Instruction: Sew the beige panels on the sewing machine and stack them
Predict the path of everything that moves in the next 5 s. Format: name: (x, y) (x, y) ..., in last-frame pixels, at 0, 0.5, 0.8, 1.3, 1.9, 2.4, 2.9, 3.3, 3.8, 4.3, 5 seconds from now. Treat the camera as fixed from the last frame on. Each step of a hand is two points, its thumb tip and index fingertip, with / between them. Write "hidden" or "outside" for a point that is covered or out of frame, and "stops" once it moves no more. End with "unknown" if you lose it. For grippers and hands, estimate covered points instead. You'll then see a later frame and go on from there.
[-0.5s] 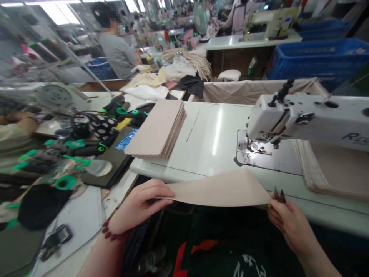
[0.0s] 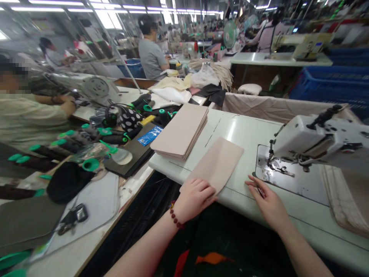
thread snips: (259, 187) (255, 190) (255, 190) (286, 202) (347, 224) (331, 232) (361, 233) (364, 236) outside (352, 208) (236, 150)
beige fabric panel: (181, 129) (181, 129) (183, 128) (220, 204) (268, 205) (279, 237) (308, 257) (321, 264) (337, 269) (264, 217) (227, 154)
left hand: (217, 199)/(216, 191) (184, 149)/(182, 143) (183, 152)/(182, 144) (191, 181)/(202, 180) (212, 162)/(212, 163) (304, 207)/(301, 204) (323, 220)/(324, 217) (323, 222)/(326, 220) (324, 223)/(319, 219) (218, 202)/(224, 200) (194, 153)/(187, 138)
right hand: (251, 186)/(250, 177) (247, 189)/(242, 183) (247, 189)/(242, 184) (266, 217)/(266, 189) (317, 219)/(303, 211) (318, 225)/(303, 215) (335, 225)/(336, 228) (339, 227)/(340, 232) (344, 231)/(343, 226) (340, 205)/(323, 204) (234, 151)/(229, 148)

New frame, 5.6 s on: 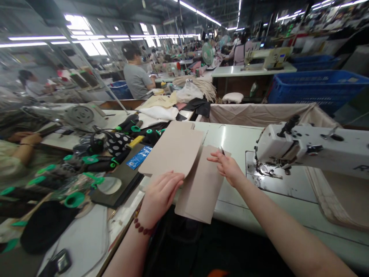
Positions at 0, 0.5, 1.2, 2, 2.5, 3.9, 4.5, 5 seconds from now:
thread snips: (223, 153) (265, 184) (312, 213) (323, 270) (319, 274) (327, 250) (323, 240) (321, 239)
beige fabric panel: (176, 152) (228, 197) (258, 214) (285, 254) (291, 260) (281, 257) (280, 259) (286, 250)
left hand: (179, 187)/(185, 179) (218, 207)/(218, 188) (250, 195)/(243, 181) (279, 252)/(291, 268) (284, 259)/outside (298, 241)/(295, 237) (299, 240)/(294, 237) (294, 238)/(298, 237)
right hand: (216, 153)/(211, 157) (249, 185)/(244, 181) (290, 208)/(282, 198) outside/(308, 257) outside/(310, 267) (302, 246)/(304, 246) (303, 240)/(301, 240) (304, 237)/(299, 237)

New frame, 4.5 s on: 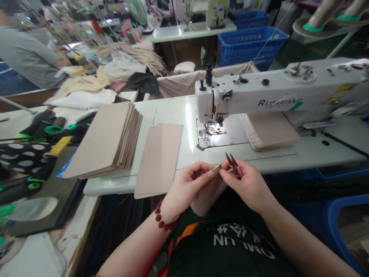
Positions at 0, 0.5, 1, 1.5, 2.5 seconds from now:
thread snips: (234, 165) (234, 166) (235, 164) (241, 159) (221, 187)
beige fabric panel: (209, 192) (214, 184) (214, 187) (213, 189) (174, 182)
left hand: (216, 173)/(217, 173) (215, 174)/(220, 171) (216, 172)/(220, 170) (216, 168)/(218, 168) (145, 149)/(145, 138)
right hand: (222, 172)/(222, 172) (223, 170)/(222, 171) (224, 170)/(224, 170) (235, 165)/(234, 172) (212, 191)/(208, 192)

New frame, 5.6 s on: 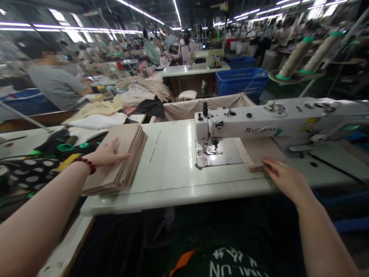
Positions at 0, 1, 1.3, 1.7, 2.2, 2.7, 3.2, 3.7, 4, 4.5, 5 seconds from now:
thread snips: (270, 168) (215, 185) (206, 163) (209, 164) stops
beige fabric panel: (262, 153) (203, 226) (191, 216) (196, 189) (198, 189) (199, 189) (198, 185) (195, 175) (195, 168) (194, 157) (191, 148)
left hand: (135, 154)/(119, 137) (204, 198)/(211, 186) (192, 191)/(195, 177) (197, 172)/(200, 161) (199, 170)/(202, 159) (198, 168)/(201, 158) (196, 166)/(199, 159) (196, 167)/(200, 160) (196, 167)/(200, 160) (196, 168)/(200, 162) (197, 173)/(202, 164)
right hand: (267, 168)/(264, 160) (209, 186)/(203, 183) (209, 164)/(201, 156) (213, 166)/(206, 158) stops

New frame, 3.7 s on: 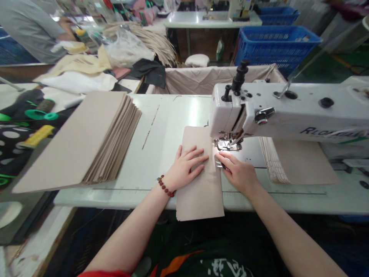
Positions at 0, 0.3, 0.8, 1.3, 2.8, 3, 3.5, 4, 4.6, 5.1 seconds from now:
thread snips: (220, 165) (220, 164) (220, 165) (221, 165) (224, 165) (225, 166) (225, 164) (239, 183) (256, 215) (245, 213)
beige fabric panel: (199, 173) (200, 163) (200, 149) (198, 138) (198, 122) (198, 122) (197, 124) (169, 165) (189, 187) (189, 187)
left hand: (203, 167)/(209, 158) (203, 167)/(209, 158) (203, 168)/(209, 160) (204, 176)/(211, 164) (205, 156)/(212, 144) (205, 156)/(211, 144) (206, 156)/(207, 138) (164, 172)/(169, 160) (229, 220)/(233, 205) (235, 214)/(232, 217)
right hand: (225, 167)/(217, 155) (225, 167)/(217, 155) (226, 167)/(217, 155) (226, 167)/(217, 156) (225, 166)/(217, 155) (225, 166)/(218, 156) (225, 167)/(218, 157) (240, 186)/(232, 176) (254, 222)/(251, 222) (246, 221)/(246, 222)

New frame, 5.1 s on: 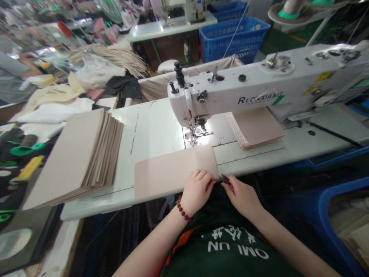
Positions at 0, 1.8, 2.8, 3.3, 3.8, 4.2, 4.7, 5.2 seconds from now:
thread snips: (224, 179) (254, 148) (191, 147) (198, 146) stops
beige fabric panel: (175, 172) (67, 155) (64, 158) stops
beige fabric panel: (257, 126) (257, 126) (183, 203) (191, 177) (191, 178) (191, 177) (191, 174) (187, 165)
left hand: (213, 181)/(212, 184) (58, 148)/(43, 162) (181, 179)/(185, 166) (187, 162)/(190, 148) (186, 161)/(189, 149) (186, 160)/(188, 149) (183, 157)/(187, 149) (183, 158)/(188, 149)
right hand: (225, 184)/(227, 186) (250, 150)/(249, 136) (193, 149)/(185, 142) (201, 149)/(194, 141) stops

